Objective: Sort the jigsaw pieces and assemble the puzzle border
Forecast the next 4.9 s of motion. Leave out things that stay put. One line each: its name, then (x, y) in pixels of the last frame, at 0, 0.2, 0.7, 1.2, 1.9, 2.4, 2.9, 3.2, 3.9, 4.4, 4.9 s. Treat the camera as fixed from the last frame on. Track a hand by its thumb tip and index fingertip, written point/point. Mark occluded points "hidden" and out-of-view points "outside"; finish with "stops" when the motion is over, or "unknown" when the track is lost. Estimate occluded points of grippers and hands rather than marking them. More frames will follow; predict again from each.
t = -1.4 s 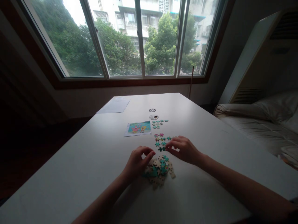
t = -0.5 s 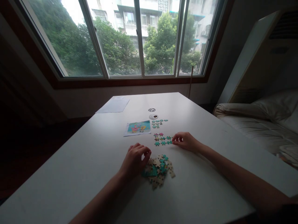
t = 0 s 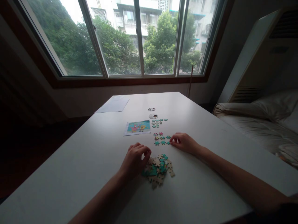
teal jigsaw piece: hidden hidden hidden hidden hidden (163, 155) (159, 155) (159, 151) (159, 152) (166, 139) (174, 136)
left hand: (149, 152)/(151, 155) (149, 152)/(151, 155) (150, 153)/(151, 156) (150, 154)/(152, 156) (152, 155)/(154, 158) (153, 155)/(155, 158) (158, 156)/(158, 160) (155, 152)/(155, 155) (155, 153)/(155, 155) (151, 152)/(152, 155) (150, 152)/(151, 155)
right hand: (172, 143)/(171, 143) (173, 142)/(171, 142) (167, 159)/(163, 155) (167, 159)/(166, 155) (169, 160)/(166, 158) (167, 156)/(164, 157) (161, 157)/(161, 155) (165, 149)/(163, 148) (164, 153)/(163, 152) (171, 141)/(169, 141) (178, 136)/(178, 137)

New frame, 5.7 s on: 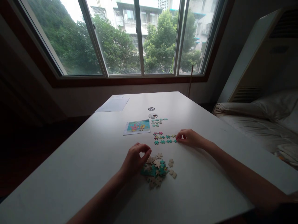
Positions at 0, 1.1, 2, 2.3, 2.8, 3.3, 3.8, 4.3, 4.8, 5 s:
green and yellow jigsaw piece: hidden hidden (164, 155) (162, 150) (158, 150) (158, 148) (167, 136) (175, 133) (179, 136) (180, 135)
left hand: (150, 150)/(151, 154) (151, 151)/(151, 154) (151, 151)/(152, 154) (153, 153)/(155, 156) (156, 151)/(156, 154) (156, 149)/(156, 152) (150, 151)/(151, 153) (149, 152)/(150, 154) (147, 153)/(151, 154) (150, 157)/(152, 157)
right hand: (178, 141)/(177, 141) (163, 157)/(162, 157) (164, 156)/(166, 156) (163, 149)/(163, 151) (162, 148)/(161, 148) (162, 151)/(162, 150) (171, 138)/(170, 137) (179, 133)/(178, 133) (181, 136)/(180, 135) (181, 136)/(180, 136)

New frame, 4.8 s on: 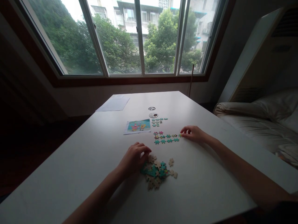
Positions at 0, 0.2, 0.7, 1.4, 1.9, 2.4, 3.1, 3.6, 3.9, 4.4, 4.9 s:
teal jigsaw edge piece: hidden (154, 158) (154, 157) (160, 150) (167, 137) (170, 132) (169, 133) (169, 132) (169, 132) (170, 124) (164, 123)
teal jigsaw piece: hidden hidden hidden (158, 153) (158, 153) (158, 153) (157, 154) (157, 156) (156, 154) (152, 153) (151, 148)
left hand: (148, 153)/(152, 153) (151, 157)/(153, 156) (152, 158)/(154, 158) (156, 153)/(158, 152) (152, 152)/(155, 149) (154, 155)/(157, 156) (155, 156)/(156, 156) (154, 157)/(156, 157) (153, 156)/(154, 157) (149, 152)/(152, 154) (148, 149)/(152, 148)
right hand: (183, 135)/(181, 134) (182, 136)/(181, 135) (182, 135)/(180, 134) (164, 152)/(163, 150) (171, 140)/(169, 140) (175, 134)/(173, 134) (173, 134)/(172, 133) (174, 134)/(172, 133) (174, 133)/(173, 133) (174, 125)/(173, 125) (166, 122)/(167, 122)

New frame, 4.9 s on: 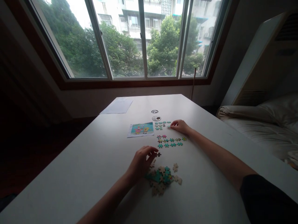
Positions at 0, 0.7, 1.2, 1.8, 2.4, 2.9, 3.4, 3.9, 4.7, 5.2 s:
teal jigsaw piece: (159, 154) (161, 153) (167, 157) (167, 156) (177, 140) (185, 134) (188, 134) (186, 140) (188, 145) (188, 145)
teal-green jigsaw edge piece: hidden hidden hidden hidden (156, 165) (156, 165) (156, 165) (156, 165) (156, 165) (162, 162)
left hand: (156, 154)/(159, 153) (157, 153)/(160, 151) (163, 157)/(164, 157) (166, 157)/(164, 162) (157, 157)/(159, 159) (155, 157)/(157, 159) (155, 157)/(157, 159) (154, 157)/(156, 159) (153, 157)/(154, 159) (160, 163)/(160, 163)
right hand: (171, 126)/(171, 127) (171, 138)/(169, 138) (172, 157)/(171, 158) (173, 156)/(172, 156) (182, 142)/(181, 141) (190, 135)/(189, 135) (192, 134)/(191, 135) (189, 142)/(189, 142) (190, 145)/(189, 145) (184, 154)/(183, 155)

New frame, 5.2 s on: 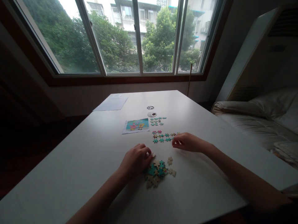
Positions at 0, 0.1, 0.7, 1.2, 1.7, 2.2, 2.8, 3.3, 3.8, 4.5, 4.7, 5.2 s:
teal-green jigsaw edge piece: (153, 156) (153, 156) (155, 152) (158, 152) (159, 149) (159, 154) (165, 139) (165, 120) (160, 121) stops
pink jigsaw piece: hidden hidden hidden hidden hidden hidden (149, 157) (148, 154) (144, 154) (148, 145) (153, 148) (157, 153)
left hand: (151, 156)/(151, 156) (151, 155)/(151, 156) (152, 151)/(152, 155) (156, 152)/(156, 156) (157, 152)/(156, 155) (157, 152)/(156, 156) (146, 154)/(151, 155) (146, 152)/(148, 153) (143, 153)/(144, 154) (148, 144)/(149, 148) (154, 146)/(155, 150) (156, 151)/(153, 147)
right hand: (175, 147)/(174, 147) (174, 148)/(173, 149) (168, 153)/(167, 153) (162, 154)/(156, 149) (162, 153)/(162, 148) (162, 157)/(160, 149) (168, 144)/(166, 138) (166, 122)/(165, 120) (160, 121)/(161, 120) (161, 141)/(158, 140) (160, 149)/(157, 146) (160, 154)/(159, 153)

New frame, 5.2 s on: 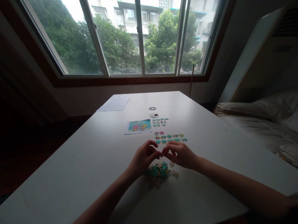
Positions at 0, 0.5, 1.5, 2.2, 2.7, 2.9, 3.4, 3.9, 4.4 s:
pink jigsaw piece: (162, 154) (169, 139) (168, 131) stops
teal jigsaw edge piece: hidden (140, 166) (140, 160) (159, 155) (160, 158) (162, 160) (171, 138) (169, 126) (168, 124)
left hand: (161, 152)/(158, 148) (142, 157)/(141, 159) (140, 159)/(139, 163) (158, 153)/(159, 148) (161, 157)/(159, 149) (160, 156)/(159, 148) (140, 163)/(142, 159) (141, 168)/(144, 164) (139, 168)/(143, 164)
right hand: (164, 155)/(163, 154) (174, 140)/(173, 140) (171, 130)/(170, 131) (165, 157)/(164, 156) (166, 165)/(161, 158) (166, 165)/(163, 158) (174, 143)/(174, 137) (169, 127)/(169, 125) (166, 125)/(167, 124)

